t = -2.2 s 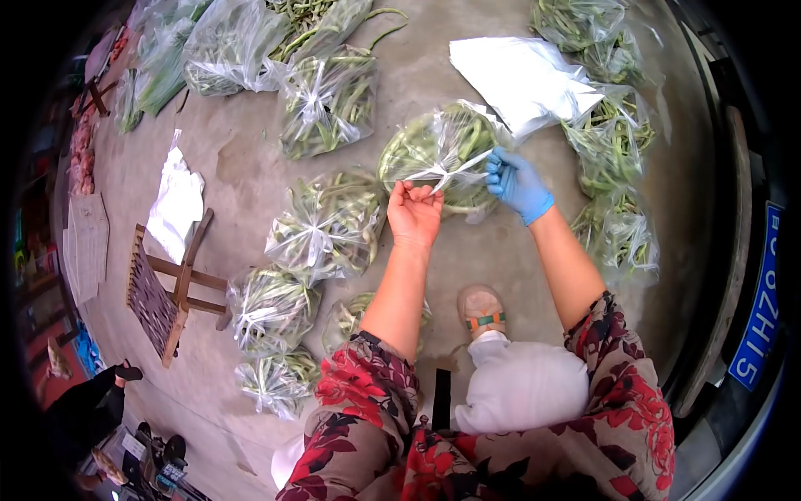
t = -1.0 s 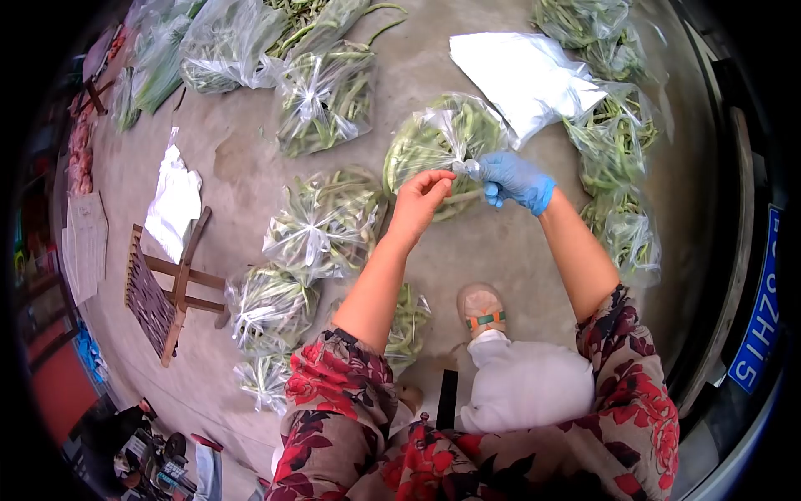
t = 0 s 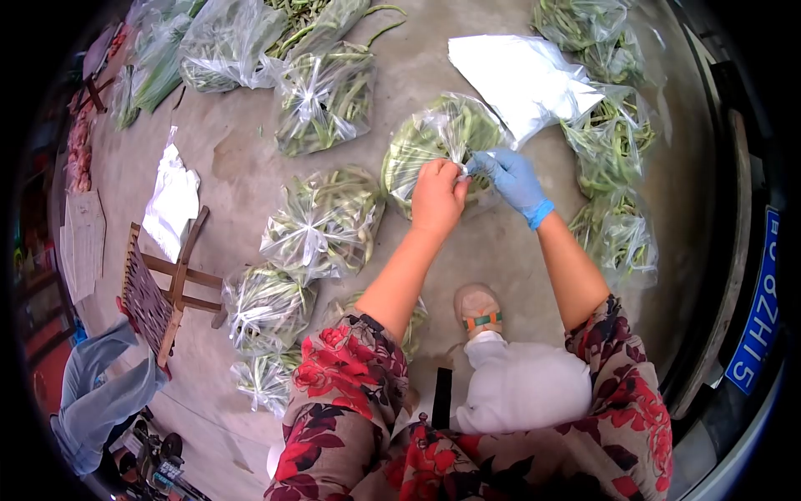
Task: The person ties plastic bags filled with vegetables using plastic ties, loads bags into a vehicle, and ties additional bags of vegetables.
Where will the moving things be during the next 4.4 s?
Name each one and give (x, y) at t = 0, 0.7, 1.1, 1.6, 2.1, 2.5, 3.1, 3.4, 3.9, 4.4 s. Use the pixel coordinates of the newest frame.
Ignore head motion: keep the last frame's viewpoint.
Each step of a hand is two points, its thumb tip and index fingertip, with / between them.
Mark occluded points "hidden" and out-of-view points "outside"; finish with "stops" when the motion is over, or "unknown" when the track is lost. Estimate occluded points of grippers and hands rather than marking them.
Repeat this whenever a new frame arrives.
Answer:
clear plastic bag of green beans: (443, 153) (455, 176) (452, 173) (456, 178) (443, 145) (432, 106) stops
clear plastic bag of green beans: (616, 238) (616, 238) (616, 238) (616, 238) (616, 238) (627, 237) (557, 236) (462, 225) (466, 238) (451, 245)
left hand: (465, 179)/(454, 177) (432, 189)/(431, 161) (471, 205)/(472, 188) (419, 184)/(408, 179) (407, 154)/(384, 149) (583, 254)/(584, 241) (485, 226)/(481, 219) (410, 255)/(403, 246) (408, 266)/(404, 240) (435, 275)/(428, 254)
right hand: (485, 154)/(478, 164) (505, 169)/(485, 164) (465, 196)/(468, 203) (494, 177)/(513, 162) (486, 153)/(492, 135) (617, 223)/(645, 214) (486, 225)/(487, 227) (435, 274)/(435, 264) (468, 234)/(472, 220) (473, 260)/(474, 253)

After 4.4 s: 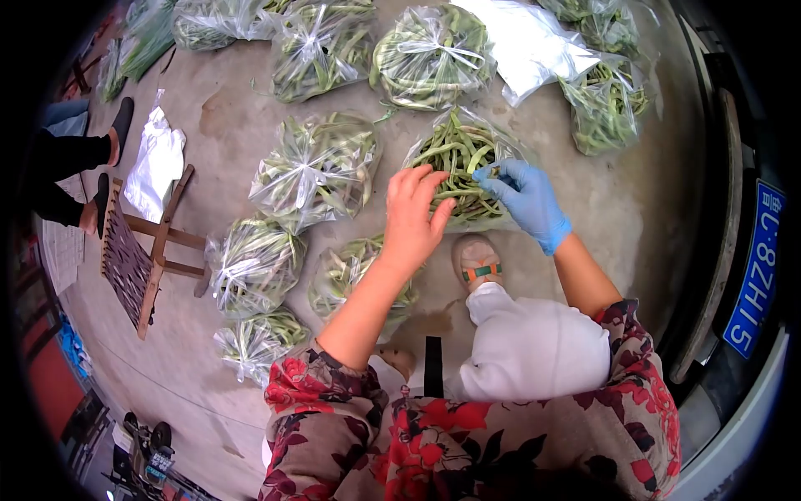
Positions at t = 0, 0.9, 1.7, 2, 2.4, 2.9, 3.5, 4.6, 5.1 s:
clear plastic bag of green beans: (463, 169) (463, 172) (467, 173) (457, 169) (456, 163) (459, 163) (465, 168) (481, 167) (468, 165)
left hand: (447, 198)/(440, 176) (419, 187)/(404, 166) (403, 180)/(400, 175) (445, 183)/(443, 160) (466, 190)/(459, 187) (435, 161)/(443, 166) (412, 167)/(397, 171) (413, 176)/(416, 167) (411, 170)/(418, 164)
right hand: (486, 185)/(486, 180) (495, 173)/(481, 169) (489, 172)/(485, 175) (479, 157)/(470, 161) (477, 188)/(473, 175) (507, 155)/(496, 173) (435, 191)/(455, 158) (544, 183)/(556, 182) (511, 189)/(520, 188)

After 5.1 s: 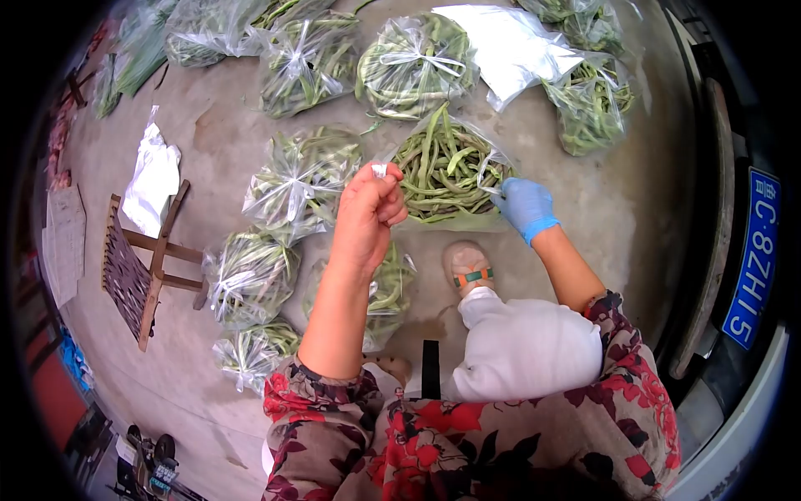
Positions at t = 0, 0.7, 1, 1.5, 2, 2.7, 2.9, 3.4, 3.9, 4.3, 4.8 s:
clear plastic bag of green beans: (451, 173) (425, 161) (422, 156) (442, 158) (430, 163) stops
left hand: (389, 181)/(396, 175) (336, 182)/(340, 177) (333, 175)/(335, 158) (408, 174)/(418, 163) (451, 174)/(445, 173) (481, 191)/(468, 193) (440, 185)/(439, 191) (399, 174)/(406, 181) (455, 206)/(455, 166) (445, 192)/(439, 165) (463, 209)/(461, 173)
right hand: (495, 194)/(505, 193) (508, 147)/(505, 171) (458, 129)/(457, 119) (493, 171)/(507, 136) (475, 159)/(466, 173) (454, 220)/(448, 220) (471, 192)/(470, 197) (483, 158)/(481, 169) (474, 205)/(449, 202) (489, 181)/(469, 173) (456, 198)/(449, 198)

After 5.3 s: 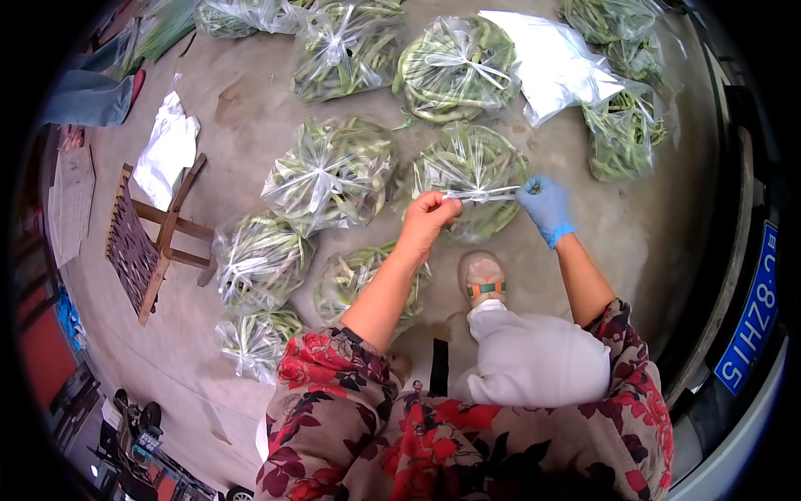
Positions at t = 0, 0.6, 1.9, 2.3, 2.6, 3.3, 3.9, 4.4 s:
clear plastic bag of green beans: (456, 69) (456, 69) (456, 69) (452, 69) (453, 73) (479, 141) (291, 387) (335, 365)
clear plastic bag of green beans: (468, 182) (462, 181) (220, 149) stops
left hand: (459, 202)/(451, 210) (414, 187)/(411, 194) (295, 154)/(304, 137) (417, 107)/(396, 108) (457, 101)/(428, 116) (448, 162)/(416, 155) (318, 415)/(276, 414) (321, 374)/(305, 362)
right hand: (521, 191)/(529, 192) (496, 148)/(499, 145) (451, 142)/(465, 145) (490, 66)/(496, 31) (485, 55)/(479, 53) (485, 120)/(491, 118) (311, 428)/(306, 417) (309, 372)/(309, 360)

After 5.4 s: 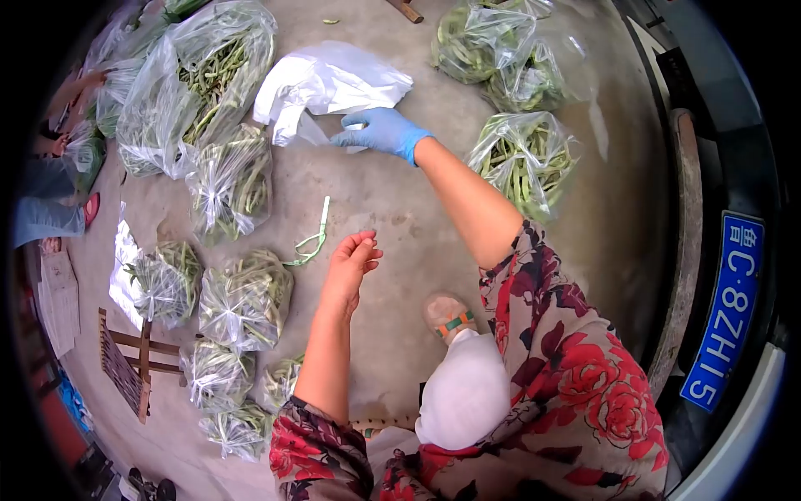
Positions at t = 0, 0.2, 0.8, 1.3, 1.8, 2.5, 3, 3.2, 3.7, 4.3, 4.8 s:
clear plastic bag of green beans: (523, 163) (512, 174) (388, 208) (316, 271) (316, 283) (322, 286) (328, 279) (339, 273) (325, 283) (324, 281) (332, 281)
left hand: (370, 241)/(374, 237) (406, 243)/(410, 239) (374, 281)/(399, 280) (295, 340)/(304, 325) (319, 326)/(324, 308) (343, 321)/(340, 314) (290, 314)/(298, 323) (297, 317)/(303, 329) (324, 318)/(310, 289) (345, 321)/(336, 316) (319, 318)/(320, 329)
right hand: (350, 135)/(362, 122) (484, 161)/(506, 129) (401, 271)/(407, 268) (288, 289)/(290, 290) (331, 341)/(323, 337) (340, 345)/(346, 335) (341, 290)/(349, 294) (353, 254)/(357, 261) (332, 309)/(333, 318) (335, 320)/(338, 323) (349, 259)/(355, 249)

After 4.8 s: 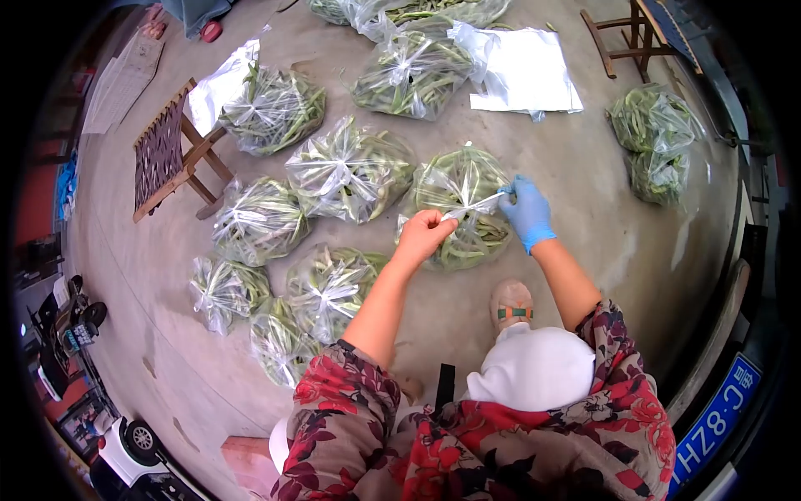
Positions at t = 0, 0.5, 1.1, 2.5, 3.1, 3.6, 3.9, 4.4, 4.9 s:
clear plastic bag of green beans: (652, 121) (652, 121) (652, 121) (653, 89) (519, 110) (494, 110) (497, 115) (503, 115) (510, 127)
left hand: (453, 221)/(443, 232) (398, 139)/(401, 129) (516, 166)/(518, 164) (634, 64)/(639, 75) (537, 75)/(530, 71) (568, 113)/(558, 127) (527, 106)/(524, 113) (505, 100)/(510, 106) (511, 111)/(515, 122)
right hand: (504, 195)/(509, 192) (444, 115)/(449, 117) (572, 161)/(576, 164) (702, 80)/(693, 78) (586, 87)/(565, 85) (553, 126)/(539, 129) (549, 116)/(544, 119) (562, 113)/(560, 119) (551, 107)/(556, 109)

